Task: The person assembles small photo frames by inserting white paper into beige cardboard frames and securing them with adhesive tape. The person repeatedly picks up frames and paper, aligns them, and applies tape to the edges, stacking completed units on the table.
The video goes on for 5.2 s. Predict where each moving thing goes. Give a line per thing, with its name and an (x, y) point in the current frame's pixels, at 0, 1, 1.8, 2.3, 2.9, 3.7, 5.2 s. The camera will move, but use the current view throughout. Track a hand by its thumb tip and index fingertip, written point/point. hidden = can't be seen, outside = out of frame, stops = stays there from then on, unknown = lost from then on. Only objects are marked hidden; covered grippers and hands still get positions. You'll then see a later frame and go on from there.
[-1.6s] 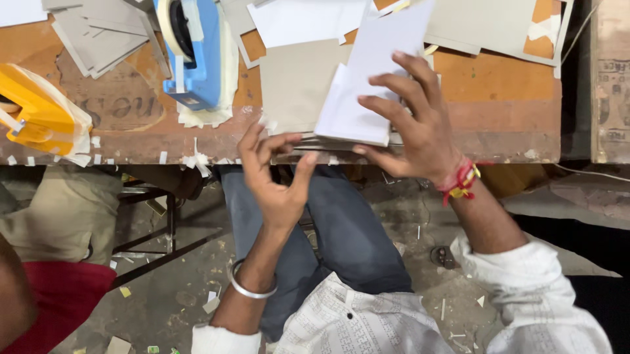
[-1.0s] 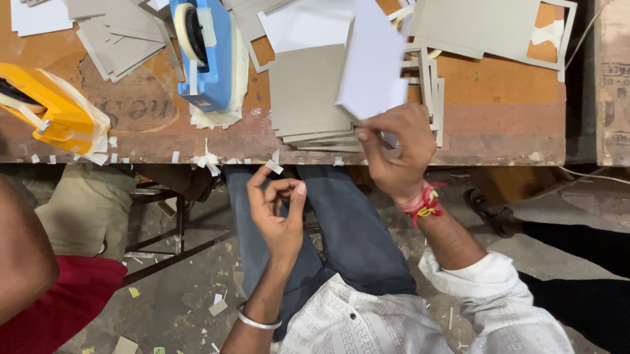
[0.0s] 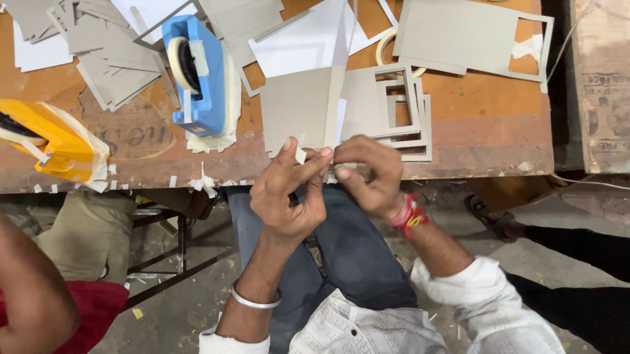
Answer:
beige cardboard photo frame with white inside: (336, 103) (341, 95) (346, 91) (338, 88) (339, 90) (342, 91) (337, 89)
small piece of white tape: (300, 153) (308, 159) (297, 118) (290, 127) (290, 158) (331, 148) hidden
left hand: (321, 160)/(289, 142) (333, 157)/(303, 149) (335, 150)/(286, 109) (329, 151)/(278, 117) (293, 159)/(286, 153) (330, 154)/(299, 122) (330, 106)/(311, 76)
right hand: (332, 165)/(329, 154) (530, 83)/(597, 77) (339, 151)/(340, 125) (339, 152)/(332, 125) (335, 153)/(332, 123) (341, 154)/(337, 125) (331, 157)/(344, 98)

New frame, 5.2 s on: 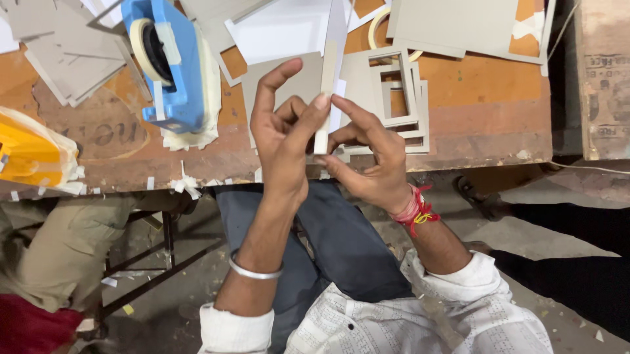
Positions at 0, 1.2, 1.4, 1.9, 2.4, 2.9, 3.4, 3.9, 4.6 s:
beige cardboard photo frame with white inside: (330, 84) (312, 204) (310, 160) (318, 147) (313, 150) (318, 147) (307, 102) (299, 105) (300, 106)
left hand: (323, 104)/(301, 68) (295, 193)/(287, 175) (288, 162)/(277, 133) (310, 166)/(297, 142) (330, 187)/(310, 157) (336, 193)/(307, 165) (321, 144)/(285, 146) (281, 150)/(263, 129) (278, 148)/(270, 138)
right hand: (325, 158)/(338, 95) (325, 200)/(318, 182) (323, 173)/(321, 160) (344, 125)/(331, 111) (341, 125)/(331, 106) (345, 120)/(332, 99) (329, 139)/(334, 122) (327, 145)/(321, 127) (349, 147)/(325, 135)

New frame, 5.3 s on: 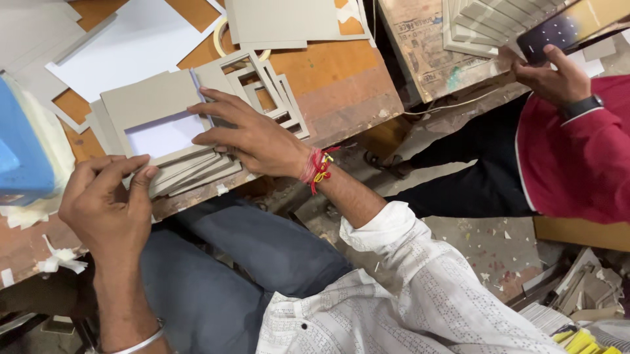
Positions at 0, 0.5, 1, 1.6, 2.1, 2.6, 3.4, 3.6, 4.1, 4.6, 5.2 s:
beige cardboard photo frame with white inside: (157, 120) (151, 114) (147, 128) (148, 127) (149, 123) (149, 123) (151, 121) (152, 120) (149, 120) (136, 120) (143, 118)
left hand: (152, 166)/(140, 156) (150, 163)/(138, 155) (147, 170)/(138, 161) (146, 167)/(138, 158) (148, 165)/(139, 155) (144, 169)/(137, 157) (142, 164)/(138, 155) (142, 165)/(137, 157) (140, 170)/(138, 160) (141, 164)/(125, 155) (146, 163)/(136, 163)
right hand: (220, 145)/(193, 139) (222, 143)/(195, 133) (225, 139)/(202, 140) (221, 150)/(204, 143) (221, 147)/(208, 140) (223, 143)/(206, 137) (219, 146)/(210, 137) (219, 146)/(208, 138) (181, 151)/(160, 107) (173, 153)/(157, 121) (177, 157)/(184, 138)

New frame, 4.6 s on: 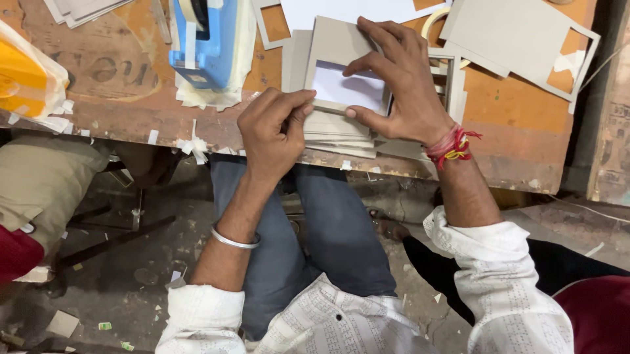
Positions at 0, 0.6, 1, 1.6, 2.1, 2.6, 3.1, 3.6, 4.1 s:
beige cardboard photo frame with white inside: (349, 67) (354, 68) (351, 69) (344, 66) (341, 65) (346, 64) (336, 67) (344, 92) (347, 112)
small piece of white tape: hidden hidden hidden hidden hidden (137, 50) (276, 75) (274, 89) (364, 91)
small piece of white tape: hidden hidden hidden hidden hidden (196, 81) (252, 93) (322, 109) (408, 128)
left hand: (311, 103)/(309, 89) (315, 104)/(309, 100) (314, 104)/(310, 100) (159, 37)/(146, 26) (177, 85)/(174, 90) (195, 82)/(141, 62) (313, 111)/(271, 75) (313, 118)/(278, 97) (417, 156)/(353, 92)
right hand: (345, 110)/(350, 73) (344, 115)/(360, 101) (347, 114)/(363, 102) (353, 113)/(367, 106) (355, 112)/(367, 103) (359, 117)/(371, 108) (344, 118)/(359, 108) (343, 132)/(354, 84) (420, 318)/(435, 299)

